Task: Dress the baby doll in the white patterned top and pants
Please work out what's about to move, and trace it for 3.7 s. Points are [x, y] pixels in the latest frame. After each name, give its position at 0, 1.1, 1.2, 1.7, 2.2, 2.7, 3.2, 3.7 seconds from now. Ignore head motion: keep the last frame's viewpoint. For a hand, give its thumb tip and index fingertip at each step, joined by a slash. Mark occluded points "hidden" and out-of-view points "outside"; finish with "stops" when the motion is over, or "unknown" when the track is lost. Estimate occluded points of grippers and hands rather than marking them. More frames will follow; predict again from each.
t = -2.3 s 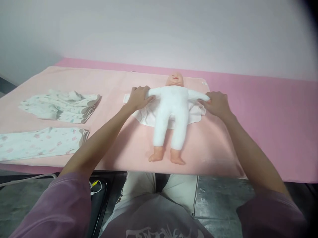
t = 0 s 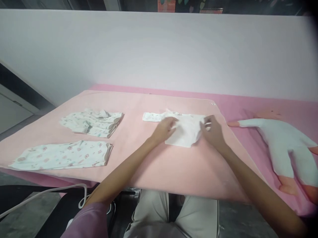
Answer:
white patterned baby top: [182, 128] [181, 126] [185, 123] [194, 109] [203, 123] [216, 140] [208, 142] [193, 142]
left hand: [170, 130]/[175, 124] [175, 107]/[169, 107] [177, 104]/[170, 104] [194, 80]/[182, 84] outside/[243, 73] unknown
right hand: [201, 125]/[203, 125] [196, 110]/[194, 112] [200, 108]/[201, 109] [231, 88]/[237, 95] [244, 73]/[240, 89] unknown

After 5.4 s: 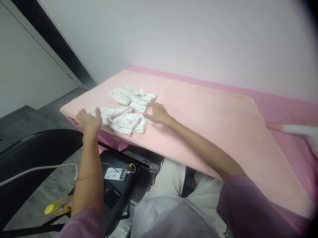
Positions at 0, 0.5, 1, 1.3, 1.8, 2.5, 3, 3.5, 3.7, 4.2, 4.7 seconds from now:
white patterned baby top: [115, 118] [121, 119] [121, 119] [120, 120] [122, 121] [123, 121] [121, 119] [118, 119] stops
left hand: [99, 107]/[91, 109] [124, 113]/[121, 109] unknown

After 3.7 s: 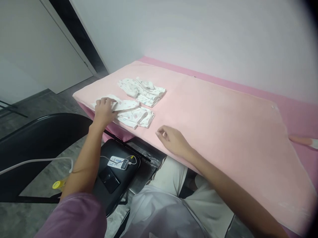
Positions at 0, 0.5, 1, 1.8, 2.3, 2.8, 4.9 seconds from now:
black smartphone: [109, 180] [109, 180] [109, 180] [109, 180] hidden hidden [185, 183]
right hand: [157, 133]/[157, 136] [130, 104]/[138, 106] [133, 102]/[132, 96] [135, 179]/[132, 181] [176, 200]/[172, 206] [178, 199]/[174, 204] [178, 197]/[182, 168]

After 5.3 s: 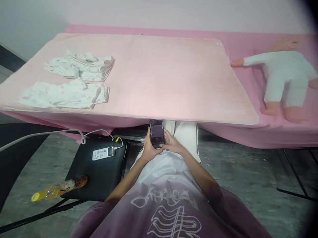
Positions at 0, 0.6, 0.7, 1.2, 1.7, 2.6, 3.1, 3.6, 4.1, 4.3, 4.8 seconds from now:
black smartphone: [157, 133] [156, 133] [157, 133] [157, 134] [157, 134] [158, 134] [158, 134] [160, 132] [161, 132] [161, 131] [162, 127]
left hand: [165, 147]/[148, 128] [164, 148]/[148, 127] [164, 148]/[148, 127] [164, 148]/[149, 127] [164, 148]/[148, 128] [164, 148]/[149, 128] [164, 148]/[149, 127] [164, 148]/[152, 125] [165, 146]/[154, 124] [165, 144]/[154, 122] [166, 138]/[155, 119]
right hand: [158, 148]/[159, 127] [159, 129]/[160, 130] [159, 129]/[160, 131] [163, 127]/[162, 131] [153, 124]/[156, 123] [150, 122]/[155, 123] [152, 123]/[158, 122] [156, 128]/[163, 120] [161, 128]/[168, 120] [161, 126]/[168, 119] [164, 120]/[167, 116]

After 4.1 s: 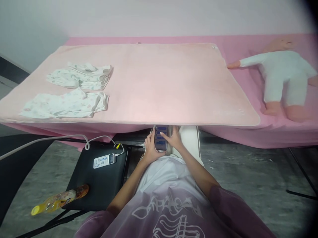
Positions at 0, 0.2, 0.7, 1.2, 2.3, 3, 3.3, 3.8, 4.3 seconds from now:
black smartphone: [161, 138] [161, 137] [161, 133] [162, 133] [171, 141] [172, 136] stops
left hand: [166, 151]/[154, 129] [166, 149]/[154, 127] [167, 142]/[156, 124] [167, 141]/[156, 124] [172, 155]/[165, 141] [168, 136]/[168, 128] [170, 138]/[167, 127] stops
right hand: [161, 132]/[168, 124] [161, 131]/[168, 123] [164, 125]/[167, 120] [166, 133]/[170, 124] [172, 140]/[171, 134] [174, 138]/[174, 128] [172, 141]/[174, 126] stops

